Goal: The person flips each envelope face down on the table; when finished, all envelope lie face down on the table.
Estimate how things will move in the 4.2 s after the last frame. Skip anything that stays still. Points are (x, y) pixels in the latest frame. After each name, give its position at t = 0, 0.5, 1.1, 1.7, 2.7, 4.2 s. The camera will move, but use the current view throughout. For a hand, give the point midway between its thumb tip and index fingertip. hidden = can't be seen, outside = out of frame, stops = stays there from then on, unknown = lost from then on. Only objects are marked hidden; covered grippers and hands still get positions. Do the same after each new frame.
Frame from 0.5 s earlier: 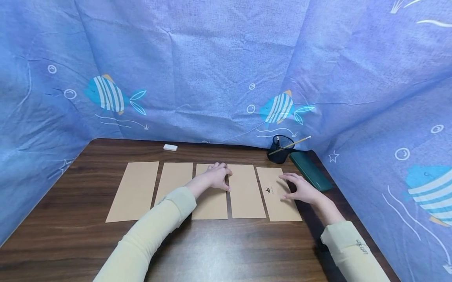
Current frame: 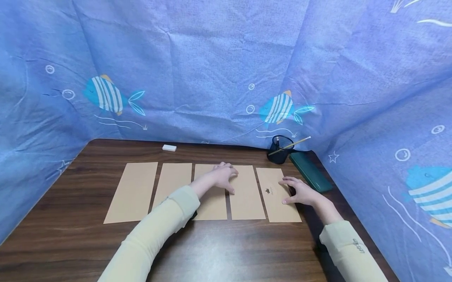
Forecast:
left hand: (237, 184) (260, 196) (263, 201) (263, 201) (262, 192) (257, 170)
right hand: (282, 193) (282, 193) (281, 182) (279, 176) (284, 175) (270, 176)

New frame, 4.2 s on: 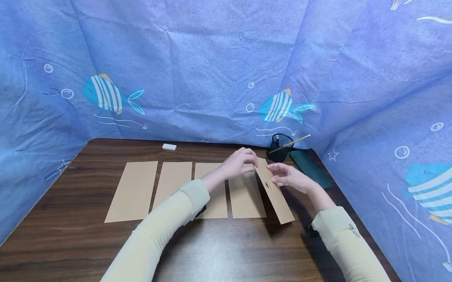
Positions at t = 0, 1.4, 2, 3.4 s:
brown paper envelope: (272, 190) (262, 179) (268, 182) (279, 189)
left hand: (257, 168) (251, 151) (260, 156) (264, 200)
right hand: (270, 174) (263, 173) (273, 175) (285, 188)

